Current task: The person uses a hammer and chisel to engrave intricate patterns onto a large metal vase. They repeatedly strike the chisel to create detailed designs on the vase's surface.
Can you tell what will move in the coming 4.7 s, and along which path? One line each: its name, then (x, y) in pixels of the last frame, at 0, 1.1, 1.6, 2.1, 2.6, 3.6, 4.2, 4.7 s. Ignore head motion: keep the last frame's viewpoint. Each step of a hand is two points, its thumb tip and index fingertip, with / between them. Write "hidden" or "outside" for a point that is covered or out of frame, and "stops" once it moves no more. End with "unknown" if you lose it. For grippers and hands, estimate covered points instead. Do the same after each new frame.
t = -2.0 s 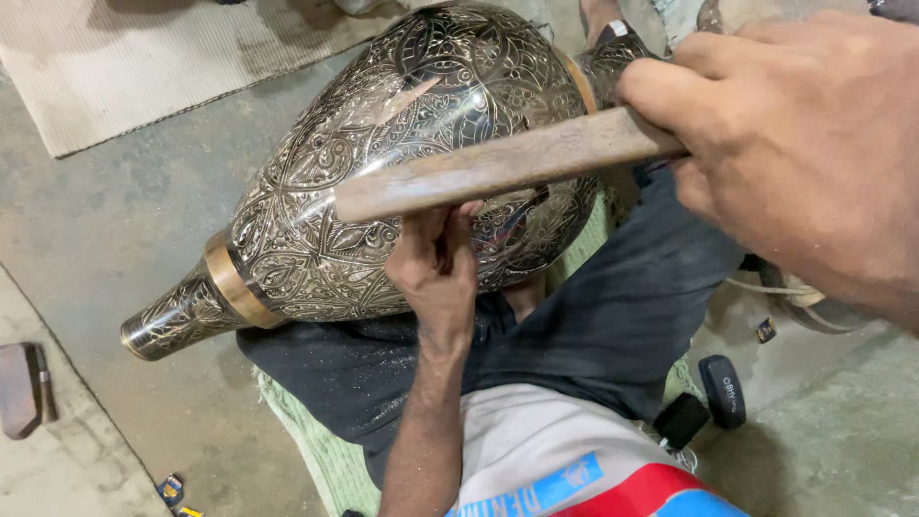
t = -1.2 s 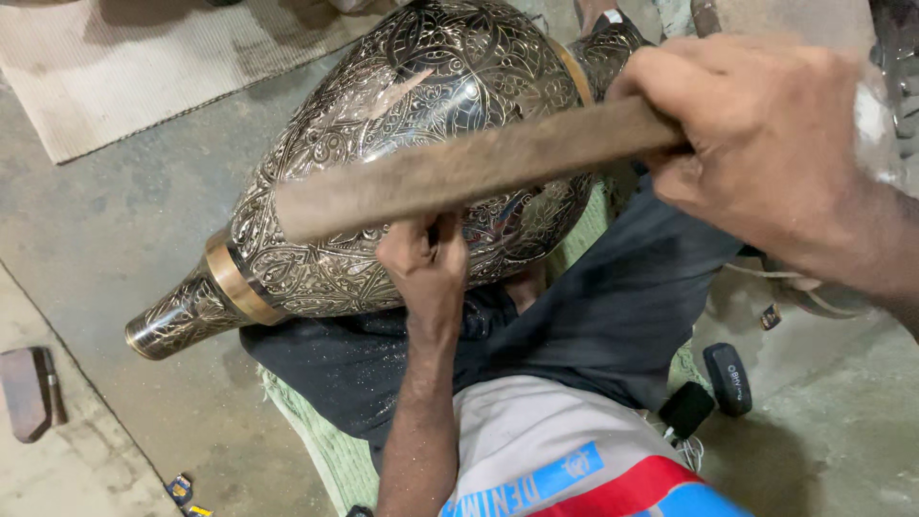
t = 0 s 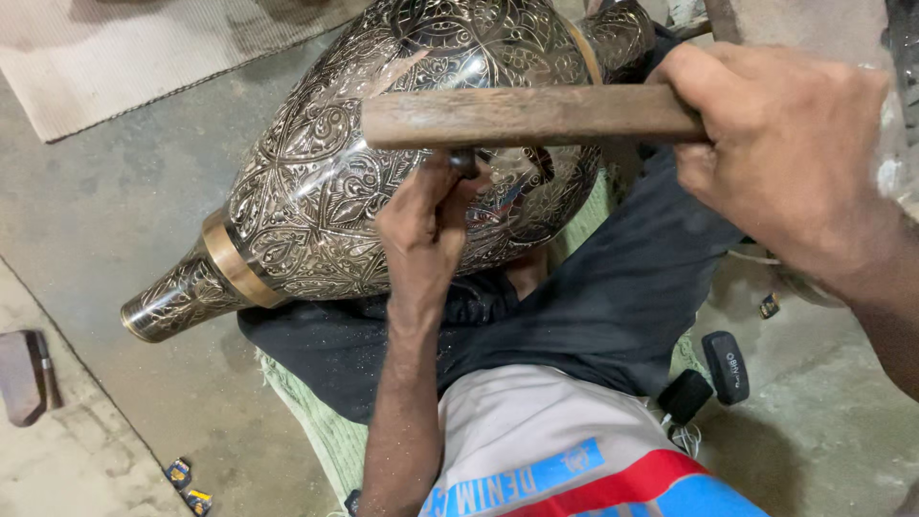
wooden mallet stick: (553, 115) (566, 109) (591, 125) (581, 147) (600, 110) (574, 145) (782, 131) (674, 174)
small dark metal chisel: (462, 162) (453, 160) (461, 165) (460, 165) (460, 165) hidden (407, 79) (518, 141)
left hand: (462, 176)/(453, 134) (458, 173)/(458, 154) (468, 181)/(460, 144) (456, 180)/(448, 169) (466, 181)/(465, 154) (476, 182)/(483, 173) (431, 115)/(408, 74) (495, 168)/(525, 118)
right hand: (676, 122)/(676, 100) (701, 133)/(690, 99) (710, 150)/(707, 123) (719, 140)/(706, 123) (729, 129)/(717, 115) (710, 153)/(694, 130) (700, 182)/(722, 184) (652, 256)/(660, 239)

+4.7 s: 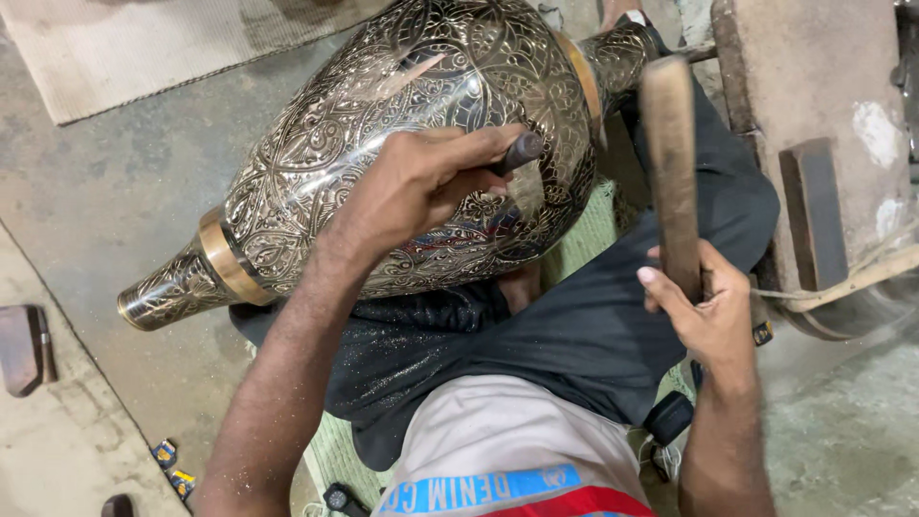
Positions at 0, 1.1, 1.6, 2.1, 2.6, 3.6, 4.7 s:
wooden mallet stick: (675, 194) (696, 127) (625, 160) (773, 123) (672, 173) (636, 183) (712, 130)
small dark metal chisel: (513, 155) (524, 158) (520, 172) (537, 180) (540, 189) (528, 157) (515, 162)
left hand: (490, 179)/(520, 133) (505, 185)/(526, 140) (512, 190)/(541, 155) (509, 196)/(542, 163) (508, 200)/(550, 169) (511, 188)/(524, 152) (493, 181)/(514, 149)
right hand: (645, 274)/(655, 257) (677, 180)/(695, 164) (681, 185)/(685, 180) (668, 191)/(684, 191) (676, 200)/(693, 186) (675, 242)/(689, 215) (707, 182)/(736, 174)

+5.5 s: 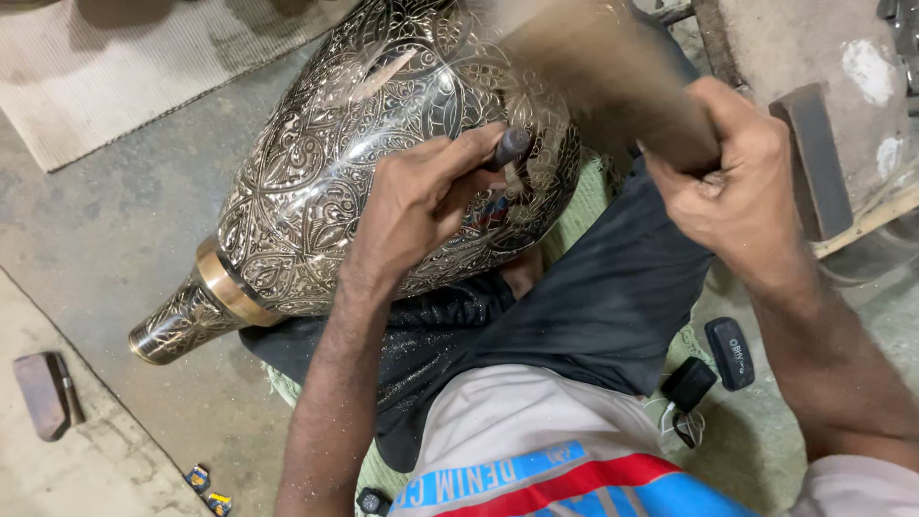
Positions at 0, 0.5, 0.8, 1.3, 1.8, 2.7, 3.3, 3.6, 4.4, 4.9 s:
wooden mallet stick: (625, 86) (598, 125) (725, 96) (615, 126) (657, 105) (618, 159) (613, 167) (653, 128) (617, 109) (613, 151)
small dark metal chisel: (505, 151) (513, 157) (518, 154) (522, 160) (529, 163) (528, 176) (528, 163) (514, 166) (514, 167) (523, 163)
left hand: (483, 172)/(495, 139) (500, 180)/(509, 144) (501, 184)/(514, 138) (504, 181)/(522, 151) (501, 181)/(531, 148) (484, 193)/(528, 164) (521, 179)/(530, 144) (519, 178)/(519, 142) (517, 183)/(526, 148) (516, 183)/(534, 149)
right hand: (680, 148)/(668, 126) (681, 148)/(666, 107) (696, 161)/(676, 112) (676, 164)/(668, 110) (658, 164)/(670, 151) (688, 206)/(687, 179) (638, 237)/(660, 188) (682, 194)/(715, 164) (706, 204)/(737, 169) (711, 201)/(737, 176)

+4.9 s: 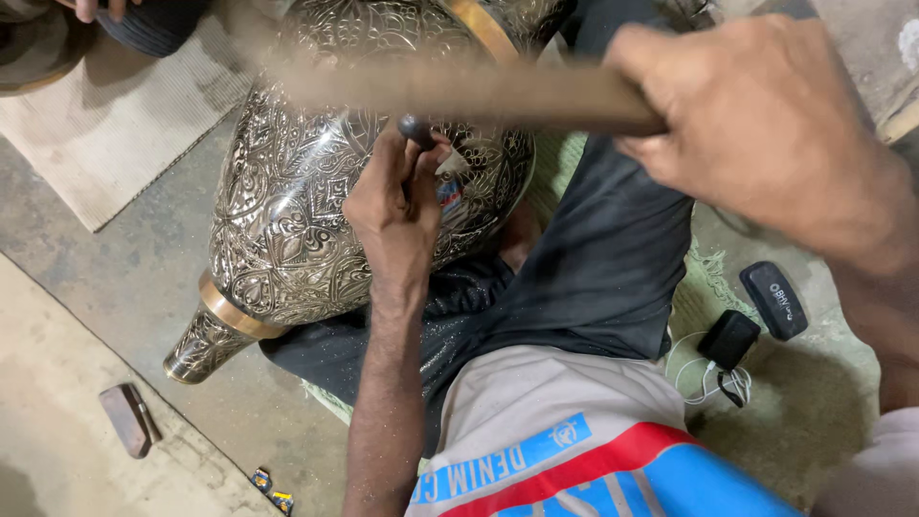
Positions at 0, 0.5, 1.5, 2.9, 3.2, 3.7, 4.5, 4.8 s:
wooden mallet stick: (488, 95) (473, 62) (555, 96) (593, 113) (614, 97) (595, 113) (617, 113) (581, 136)
small dark metal chisel: (418, 132) (427, 130) (448, 137) (469, 137) (476, 136) (484, 145) (491, 156) (481, 161)
left hand: (423, 155)/(419, 114) (432, 154)/(421, 102) (427, 154)/(449, 125) (453, 158)/(470, 119) (460, 163)/(470, 117) (464, 172)/(476, 134) (455, 175)/(487, 138) (457, 172)/(486, 155)
right hand: (614, 125)/(630, 88) (594, 120)/(611, 87) (657, 116)/(627, 79) (666, 143)/(658, 114) (659, 148)/(666, 118) (652, 144)/(658, 117) (630, 157)/(647, 148) (644, 167)/(645, 141)

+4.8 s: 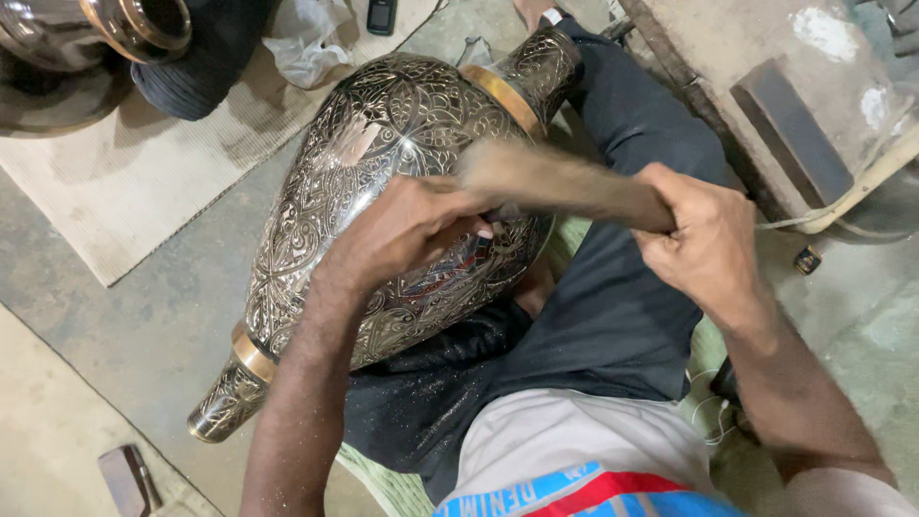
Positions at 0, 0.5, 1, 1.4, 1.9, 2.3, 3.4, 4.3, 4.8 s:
wooden mallet stick: (582, 190) (602, 183) (581, 207) (751, 149) (723, 130) (633, 126) (356, 221) (379, 229) (362, 242)
small dark metal chisel: (498, 213) (510, 215) (191, 265) (270, 485) (304, 448) (322, 316) (340, 273) stops
left hand: (477, 222)/(503, 208) (484, 233)/(516, 194) (230, 281)/(203, 257) (291, 479)/(268, 473) (325, 442)/(306, 434) (350, 329)/(321, 310) (361, 275)/(320, 270) stops
right hand: (638, 216)/(637, 193) (631, 231)/(649, 198) (626, 263)/(631, 222) (658, 182)/(676, 182) (643, 164)/(661, 155) (632, 206)/(617, 185) (425, 224)/(392, 195) (474, 219)/(451, 193) (428, 227)/(403, 210)

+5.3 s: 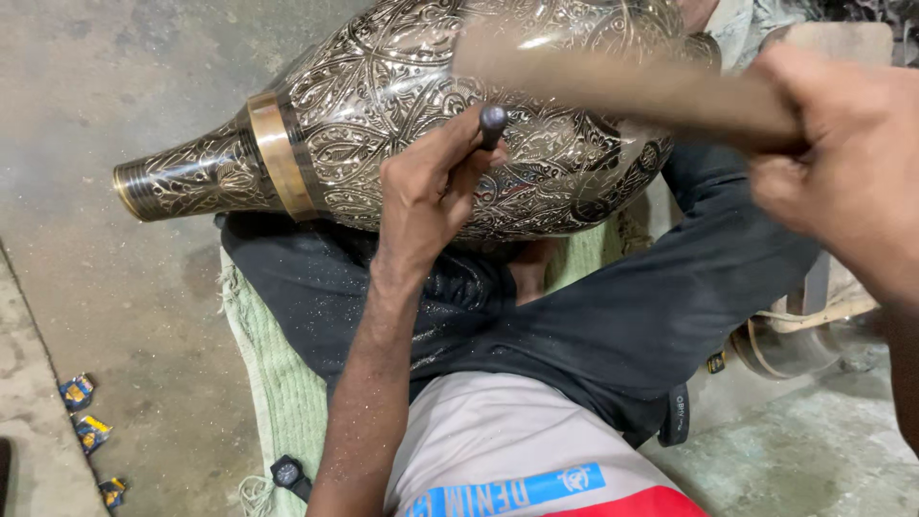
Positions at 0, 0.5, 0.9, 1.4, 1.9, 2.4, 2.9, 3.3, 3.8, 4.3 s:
wooden mallet stick: (653, 93) (679, 86) (677, 102) (657, 136) (614, 123) (607, 132) (408, 175) (444, 192) (548, 175) (545, 144)
small dark metal chisel: (491, 128) (503, 135) (507, 140) (479, 139) (448, 175) (448, 199) hidden hidden hidden (460, 212)
left hand: (484, 142)/(492, 109) (498, 153)/(503, 118) (496, 157)/(511, 122) (480, 144)/(499, 127) (479, 180)/(450, 147) (487, 195)/(441, 170) (479, 210)/(451, 199) (475, 214)/(449, 203) (466, 218)/(469, 241) (489, 199)/(475, 182)
right hand: (763, 146)/(752, 104) (732, 127)/(746, 97) (749, 174)/(747, 130) (761, 172)/(761, 130) (718, 167)/(740, 122) (699, 170)/(687, 88) (674, 198)/(658, 122) (681, 176)/(663, 120) (739, 160)/(690, 94) (737, 148)/(723, 94)

